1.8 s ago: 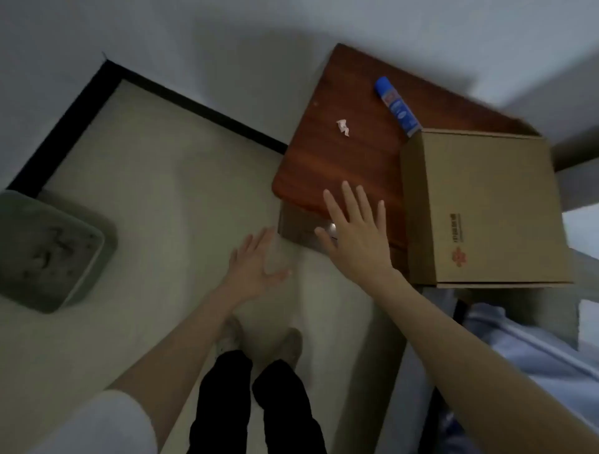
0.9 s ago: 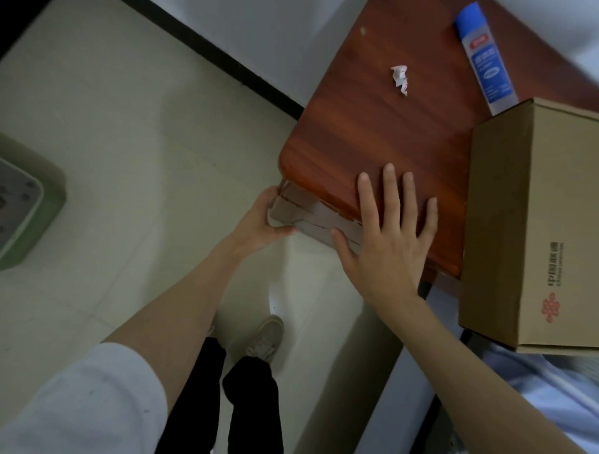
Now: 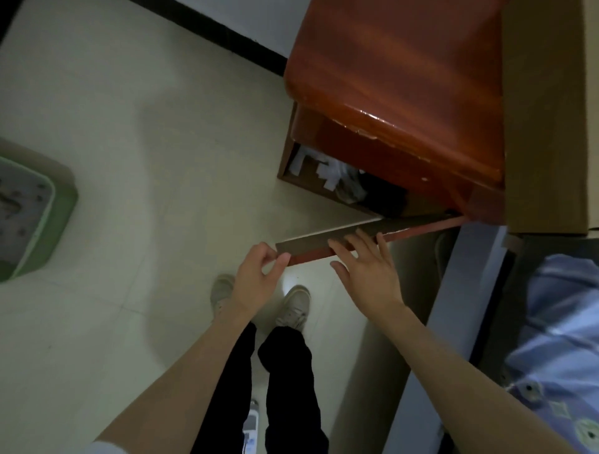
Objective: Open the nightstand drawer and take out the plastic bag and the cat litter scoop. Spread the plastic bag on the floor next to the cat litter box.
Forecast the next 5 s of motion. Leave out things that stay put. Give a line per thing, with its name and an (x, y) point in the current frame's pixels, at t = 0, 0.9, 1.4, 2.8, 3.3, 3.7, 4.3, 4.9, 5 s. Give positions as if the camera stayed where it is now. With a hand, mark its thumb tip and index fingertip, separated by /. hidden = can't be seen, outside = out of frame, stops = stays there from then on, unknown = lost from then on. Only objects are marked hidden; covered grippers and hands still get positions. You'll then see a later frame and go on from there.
wooden nightstand door: (365, 238) (406, 290) (435, 285) (435, 285) (435, 285) (435, 285) (435, 285) hidden hidden
clear plastic bag with red print: (342, 178) (342, 178) (342, 178) (331, 173) (316, 208) (208, 412) hidden hidden outside
light blue litter scoop: hidden (394, 196) (394, 196) (355, 139) (352, 178) (286, 241) hidden outside outside
left hand: (285, 256)/(275, 264) (386, 392)/(379, 372) (351, 315)/(344, 267) (317, 176)/(321, 178) (303, 207)/(306, 211) (161, 336)/(173, 340) unknown
right hand: (336, 267)/(335, 250) (413, 379)/(400, 352) (380, 306)/(383, 265) (354, 165)/(359, 167) (358, 210)/(354, 213) (321, 294)/(312, 299) unknown

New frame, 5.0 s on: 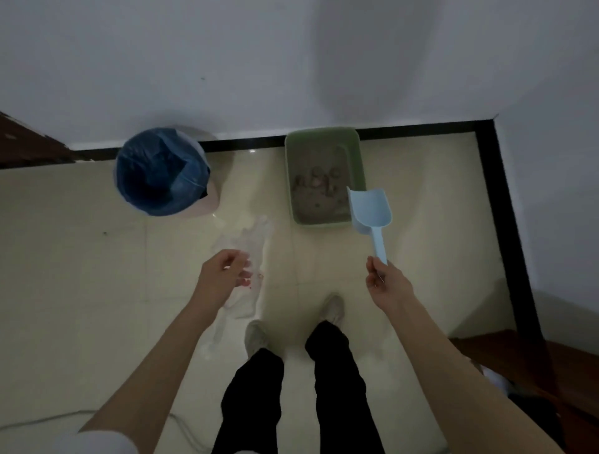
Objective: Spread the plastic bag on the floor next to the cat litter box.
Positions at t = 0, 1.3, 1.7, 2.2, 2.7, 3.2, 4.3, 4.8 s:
clear plastic bag with red print: (243, 276) (285, 217) (277, 214) (267, 213) (270, 220) (268, 208) (266, 220) (264, 222)
light blue litter scoop: (372, 213) (375, 198) stops
left hand: (245, 254)/(249, 257) (275, 197)/(278, 201) (267, 193)/(270, 194) (245, 200)/(227, 191) (243, 209)/(245, 210) (247, 223)/(243, 215) (239, 221)/(243, 220) (235, 227)/(234, 218)
right hand: (370, 262)/(373, 256) (364, 215)/(363, 212) (275, 221)/(283, 203) (283, 194)/(284, 200) (290, 204)/(289, 205) (297, 196)/(295, 191) (288, 211)/(290, 200) (294, 201)/(293, 207)

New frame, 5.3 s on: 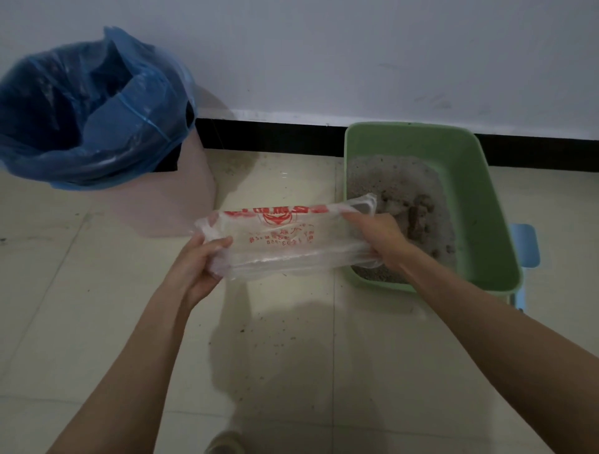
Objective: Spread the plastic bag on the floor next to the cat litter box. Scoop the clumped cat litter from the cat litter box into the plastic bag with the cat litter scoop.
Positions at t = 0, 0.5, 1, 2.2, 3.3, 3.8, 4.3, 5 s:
clear plastic bag with red print: (285, 242) (274, 261) (261, 275) (260, 227) (283, 215) (270, 230) (270, 234) (262, 236)
left hand: (236, 243)/(233, 215) (231, 282)/(223, 232) (221, 289)/(214, 241) (216, 248)/(214, 247) (240, 253)/(237, 260) (265, 279)/(267, 279) (236, 281)/(240, 276) (388, 265)/(384, 233)
right hand: (341, 210)/(351, 224) (323, 234)/(336, 203) (284, 310)/(262, 253) (310, 256)/(310, 227) (323, 252)/(306, 234) (308, 269)/(304, 241) (324, 235)/(317, 210) (483, 235)/(487, 221)

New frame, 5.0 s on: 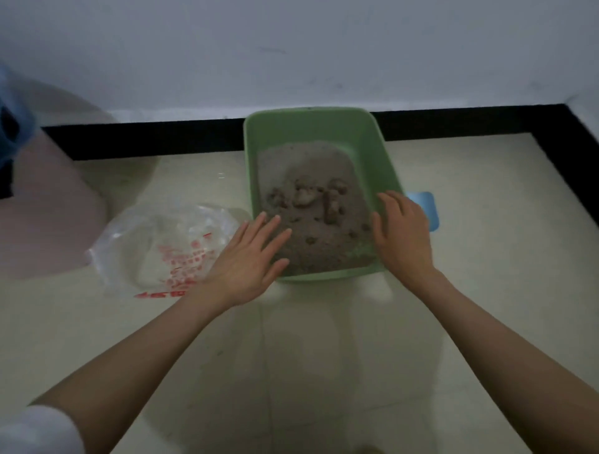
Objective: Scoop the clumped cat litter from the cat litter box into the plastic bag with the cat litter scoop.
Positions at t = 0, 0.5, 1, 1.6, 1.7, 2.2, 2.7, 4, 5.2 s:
light blue litter scoop: (425, 212) (420, 215) (409, 162) (360, 211) (358, 210) (353, 193) (344, 176) (327, 178) (321, 164)
large oblong litter clump: (331, 207) (331, 207) (331, 207) (331, 207) (331, 207) (323, 195) (318, 184) (300, 167) (306, 151)
left hand: (290, 259)/(289, 225) (299, 259)/(293, 245) (295, 256)/(285, 225) (274, 242)/(247, 199) (273, 242)/(248, 200) (274, 243)/(249, 201) (274, 243)/(249, 200) (275, 240)/(250, 198) (275, 238)/(250, 198)
right hand: (377, 211)/(381, 196) (417, 246)/(418, 252) (429, 199)/(431, 204) (386, 202)/(410, 213) (382, 196)/(407, 211) (376, 170)/(386, 190) (372, 160)/(375, 169) (348, 177)/(352, 185) (337, 169)/(335, 183)

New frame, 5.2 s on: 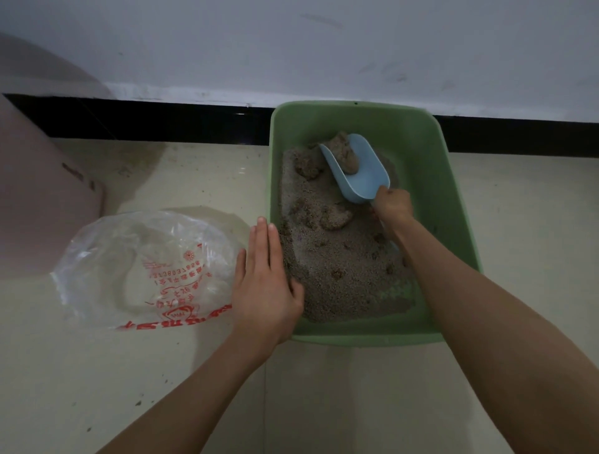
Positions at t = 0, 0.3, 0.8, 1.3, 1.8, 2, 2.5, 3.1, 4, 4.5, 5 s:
clear plastic bag with red print: (148, 271) (148, 271) (148, 271) (161, 262) (152, 267) stops
light blue litter scoop: (360, 173) (375, 193) (336, 217) (178, 284) (172, 277) (178, 273) (386, 231) (375, 232) (356, 214) (354, 212) (179, 279)
large oblong litter clump: (343, 153) (359, 180) (313, 195) (174, 271) (149, 275) (141, 273) stops
rounded litter clump: (335, 217) (335, 217) (335, 217) (335, 217) (335, 217) (335, 217) (335, 217) (335, 217) (352, 218) (357, 221) (221, 267)
left hand: (295, 274)/(269, 220) (298, 269)/(266, 220) (203, 294)/(211, 254) (80, 307)/(82, 308) (69, 321)/(72, 322) (78, 312)/(51, 299) (271, 266)/(258, 222) (286, 254)/(263, 216) (284, 256)/(262, 216) (256, 269)/(246, 230) (85, 306)/(56, 284)
right hand: (382, 186)/(375, 200) (404, 210)/(397, 233) (381, 234)/(373, 270) (217, 275)/(220, 313) (201, 257)/(209, 259) (221, 247)/(232, 266) (435, 239)/(434, 269) (409, 231)/(415, 243) (392, 229)/(385, 242) (398, 238)/(388, 265) (231, 272)/(230, 307)

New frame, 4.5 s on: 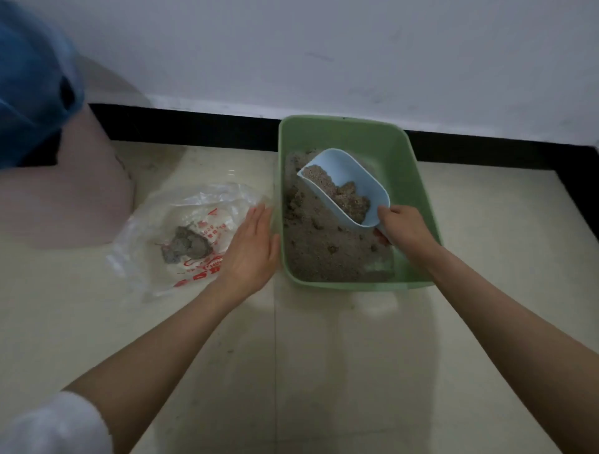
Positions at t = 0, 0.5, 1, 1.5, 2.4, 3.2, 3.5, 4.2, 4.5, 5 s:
light blue litter scoop: (348, 189) (220, 234) (203, 217) (323, 189) (357, 251) (330, 220) (342, 218) (336, 205) (323, 205) (322, 206)
rounded litter clump: (349, 201) (242, 238) (190, 242) stops
small crumbly litter clumps: hidden hidden hidden hidden (324, 222) (307, 213) (322, 209) (326, 208) (308, 207) (309, 201)
left hand: (276, 231)/(266, 204) (137, 262)/(112, 245) (114, 253)/(118, 252) (216, 228)/(206, 208) (294, 223)/(277, 197) stops
right hand: (380, 208)/(373, 226) (258, 230)/(260, 251) (230, 197)/(241, 210) (356, 194)/(355, 214) (385, 245)/(388, 259) (357, 219)/(361, 230) (370, 223)/(368, 235) (360, 193)/(369, 201) (347, 191)/(355, 204) (347, 202)/(350, 214)

